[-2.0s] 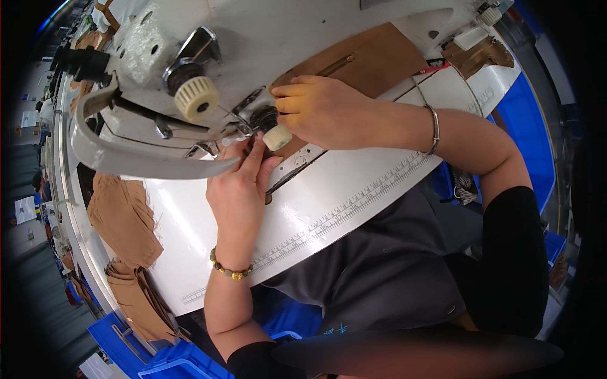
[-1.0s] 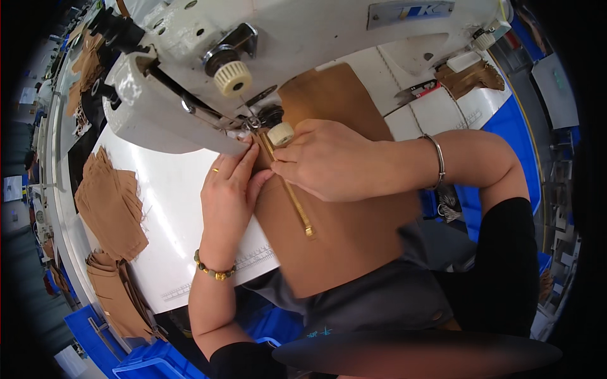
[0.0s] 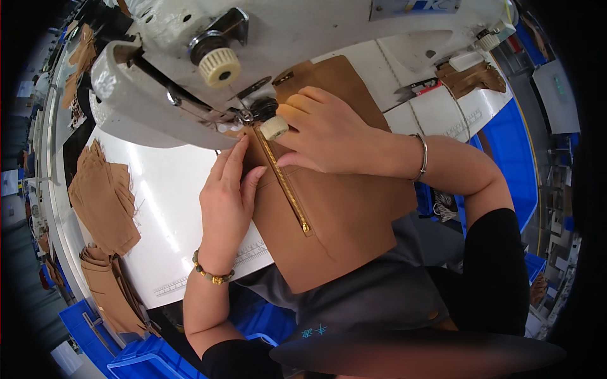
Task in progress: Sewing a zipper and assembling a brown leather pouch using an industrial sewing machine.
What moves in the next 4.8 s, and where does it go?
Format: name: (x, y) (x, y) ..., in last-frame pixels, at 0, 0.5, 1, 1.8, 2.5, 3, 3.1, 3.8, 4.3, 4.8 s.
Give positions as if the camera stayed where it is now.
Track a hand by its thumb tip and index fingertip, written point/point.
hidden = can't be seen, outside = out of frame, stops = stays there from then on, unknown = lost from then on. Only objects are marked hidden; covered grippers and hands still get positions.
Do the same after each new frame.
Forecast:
brown leather panel with gold zipper: (324, 176) (317, 175) (315, 171) (320, 176) (317, 176) (310, 164) stops
left hand: (266, 170)/(242, 137) (273, 174)/(255, 138) (275, 172)/(254, 136) (274, 180)/(251, 142) (278, 179)/(255, 138) (253, 211)/(228, 175) (245, 236)/(228, 201) (292, 231)/(292, 222) (300, 235)/(299, 232) (302, 237)/(304, 220)
right hand: (284, 164)/(289, 137) (301, 166)/(284, 131) unknown

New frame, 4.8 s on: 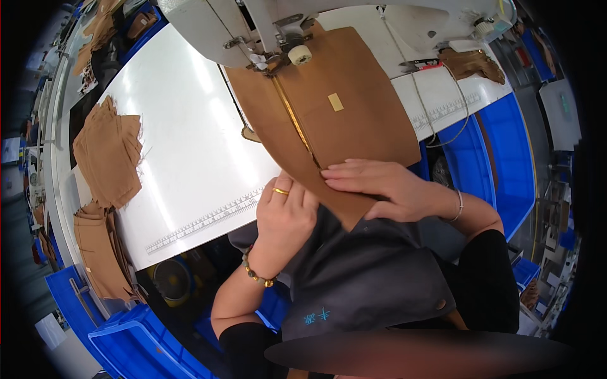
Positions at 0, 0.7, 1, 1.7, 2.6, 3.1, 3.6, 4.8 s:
brown leather panel with gold zipper: (322, 117) (328, 115) (330, 113) (325, 113) (319, 121) (320, 121) (319, 119) (306, 87)
left hand: (308, 189)/(311, 170) (322, 186)/(318, 178) (322, 187)/(318, 178) (318, 195)/(317, 173) (305, 216)/(304, 195) (306, 182)/(287, 137) (314, 189)/(288, 132) (292, 139)/(267, 88)
right hand: (364, 195)/(336, 170) (410, 66)/(395, 55) (396, 119)/(380, 102) (364, 115)/(348, 86) (339, 196)/(316, 175) (337, 193)/(316, 168) (332, 187)/(304, 133) (308, 140)/(291, 94)

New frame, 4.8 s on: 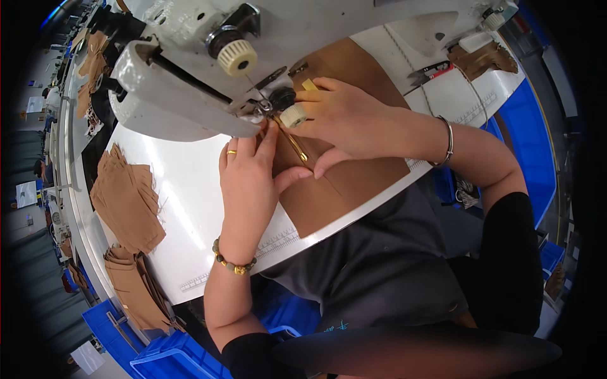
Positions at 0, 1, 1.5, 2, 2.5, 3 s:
brown leather panel with gold zipper: (311, 118) (310, 113) (311, 100) (317, 91) stops
left hand: (305, 176)/(270, 126) (317, 194)/(294, 155) (306, 172)/(281, 134) (299, 162)/(277, 134) (300, 161)/(275, 130) (308, 172)/(278, 135)
right hand: (321, 175)/(296, 128) (330, 179)/(308, 155) (322, 166)/(300, 136) (313, 154)/(290, 125) (306, 142)/(290, 121) (311, 156)/(296, 126)

